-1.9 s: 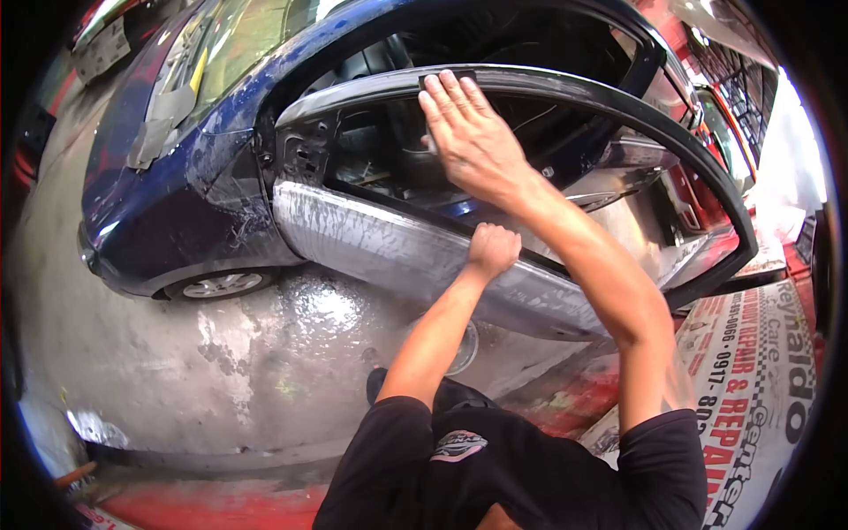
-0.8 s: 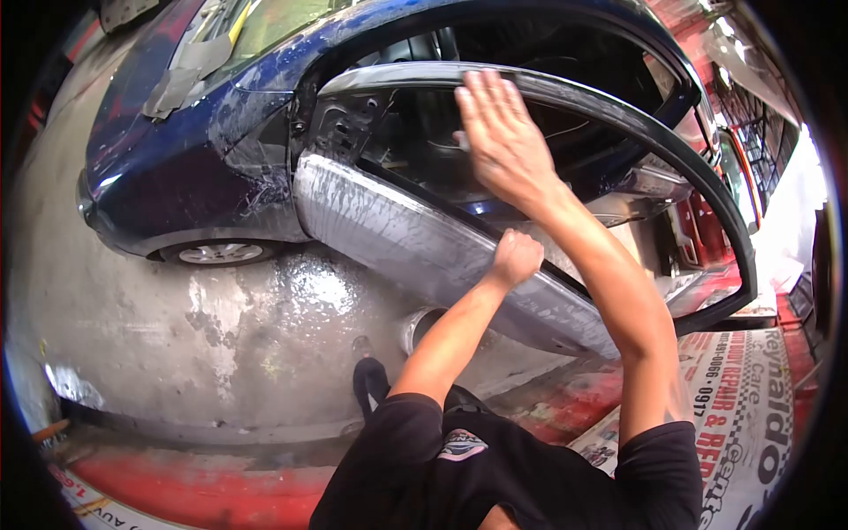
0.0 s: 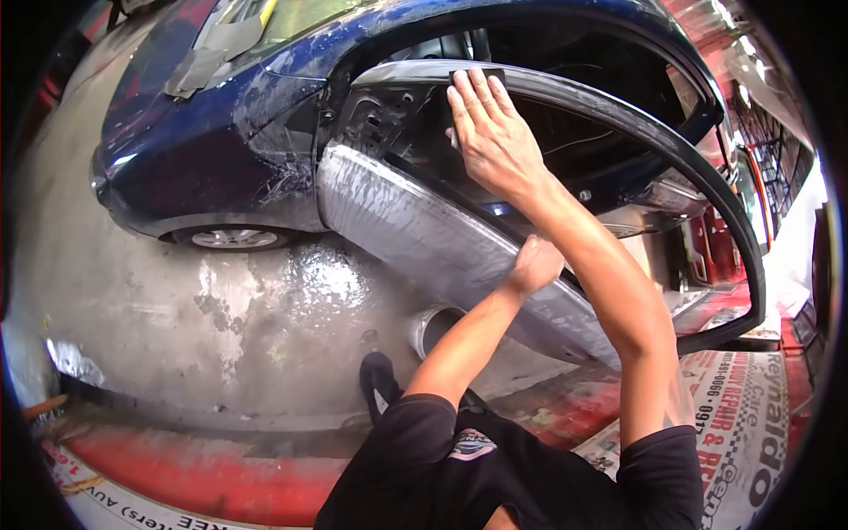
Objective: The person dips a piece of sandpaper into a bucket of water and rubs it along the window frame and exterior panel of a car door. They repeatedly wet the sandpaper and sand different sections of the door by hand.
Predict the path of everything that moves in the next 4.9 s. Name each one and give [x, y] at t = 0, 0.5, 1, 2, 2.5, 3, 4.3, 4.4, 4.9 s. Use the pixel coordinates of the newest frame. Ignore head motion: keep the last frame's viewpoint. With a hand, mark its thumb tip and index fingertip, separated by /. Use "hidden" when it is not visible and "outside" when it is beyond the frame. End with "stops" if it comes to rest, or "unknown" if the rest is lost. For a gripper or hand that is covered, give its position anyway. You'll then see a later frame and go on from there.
dark sandpaper piece: [478, 85] [508, 97] [512, 94] [441, 86] [482, 86] [441, 87] [533, 117] [547, 103] [606, 123]
right hand: [459, 129]/[456, 89] [489, 134]/[490, 92] [485, 135]/[485, 92] [430, 122]/[423, 84] [462, 131]/[461, 88] [429, 127]/[428, 87] [533, 160]/[530, 118] [545, 147]/[541, 98] [587, 153]/[594, 113]

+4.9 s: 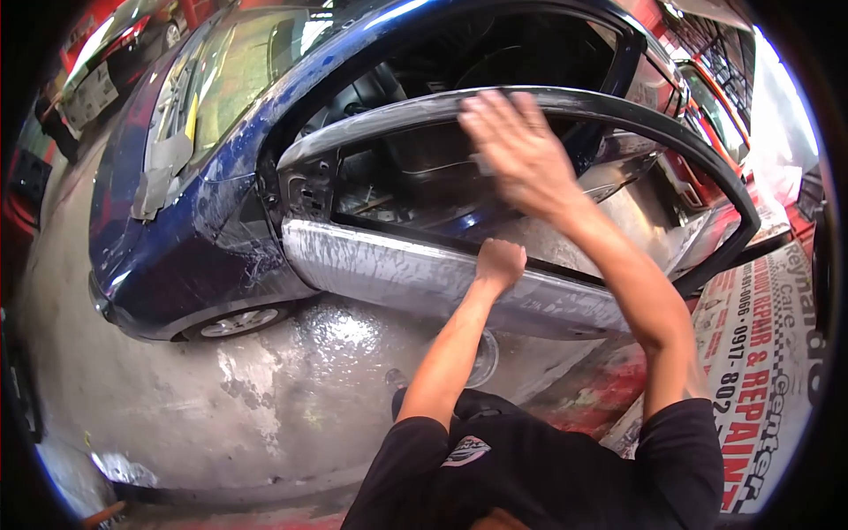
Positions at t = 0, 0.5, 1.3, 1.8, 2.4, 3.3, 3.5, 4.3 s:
dark sandpaper piece: [492, 117] [433, 147] [486, 380] [470, 356] [508, 377] [607, 183] [639, 117] [682, 140]
left hand: [523, 253]/[514, 259] [526, 250]/[525, 232] [527, 239]/[503, 243] [487, 199]/[461, 174] [526, 234]/[509, 227] [612, 210]/[607, 167] [632, 141]/[640, 104] [669, 161]/[686, 133]
right hand: [485, 153]/[475, 114] [429, 200]/[411, 162] [488, 382]/[485, 376] [469, 358]/[474, 355] [510, 373]/[505, 371] [576, 267]/[577, 267] [574, 267]/[573, 273] [571, 273]/[574, 271]

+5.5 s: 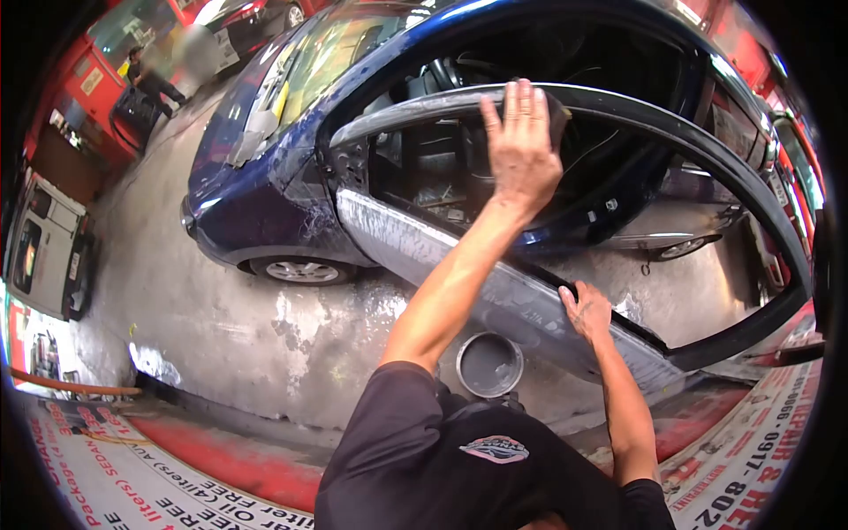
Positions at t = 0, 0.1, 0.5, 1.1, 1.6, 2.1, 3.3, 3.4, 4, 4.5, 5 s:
dark sandpaper piece: [546, 114] [524, 114] [474, 115] [514, 109] [493, 109] [548, 107] [467, 107] [521, 105] [458, 108] [489, 98] [536, 104]
left hand: [540, 126]/[531, 87] [522, 128]/[514, 93] [484, 120]/[472, 91] [514, 125]/[515, 87] [502, 120]/[497, 82] [540, 128]/[544, 81] [472, 120]/[465, 88] [518, 129]/[519, 86] [476, 115]/[468, 88] [498, 122]/[497, 82] [528, 132]/[528, 97]

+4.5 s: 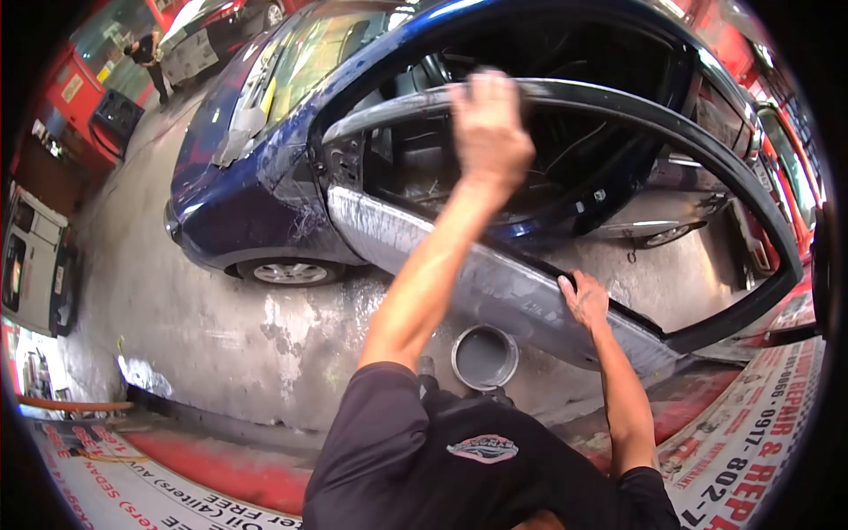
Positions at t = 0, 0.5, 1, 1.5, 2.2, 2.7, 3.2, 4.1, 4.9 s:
dark sandpaper piece: [498, 93] [546, 100] [484, 95] [434, 106] [434, 105] [429, 110] [487, 96] [395, 115] [412, 115]
left hand: [507, 117]/[506, 77] [537, 127]/[537, 93] [483, 121]/[485, 82] [443, 109]/[435, 87] [439, 127]/[436, 91] [437, 121]/[429, 91] [487, 120]/[483, 82] [415, 113]/[402, 96] [424, 114]/[407, 99]

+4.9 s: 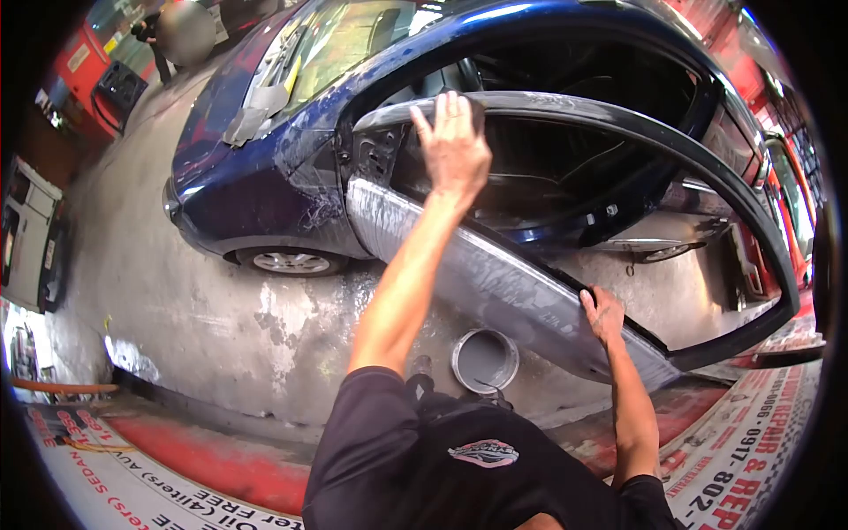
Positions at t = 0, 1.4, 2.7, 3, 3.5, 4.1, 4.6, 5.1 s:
dark sandpaper piece: [469, 115] [539, 124] [509, 130] [578, 128] [458, 124] [501, 123] [479, 126] [519, 118]
left hand: [482, 117]/[466, 98] [543, 139]/[529, 103] [520, 138]/[505, 109] [569, 157]/[574, 115] [479, 132]/[466, 114] [509, 138]/[500, 110] [498, 134]/[487, 110] [526, 140]/[513, 112]

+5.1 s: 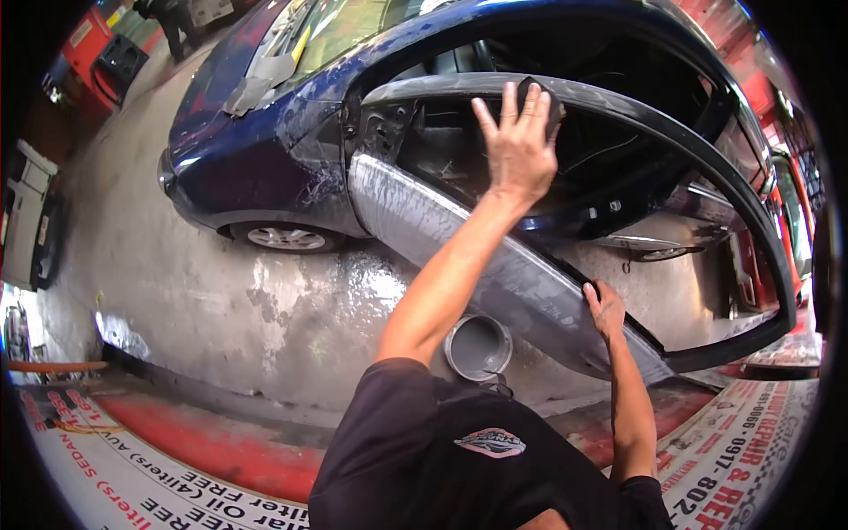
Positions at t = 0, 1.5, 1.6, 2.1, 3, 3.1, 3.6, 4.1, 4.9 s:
dark sandpaper piece: [542, 103] [485, 101] [422, 104] [467, 105] [544, 107] [485, 106] [495, 106] [537, 101] [495, 101]
left hand: [548, 126]/[537, 97] [497, 116]/[481, 94] [436, 102]/[425, 89] [485, 103]/[466, 85] [543, 126]/[534, 95] [496, 116]/[488, 92] [515, 112]/[496, 88] [547, 124]/[533, 94] [509, 119]/[495, 92]

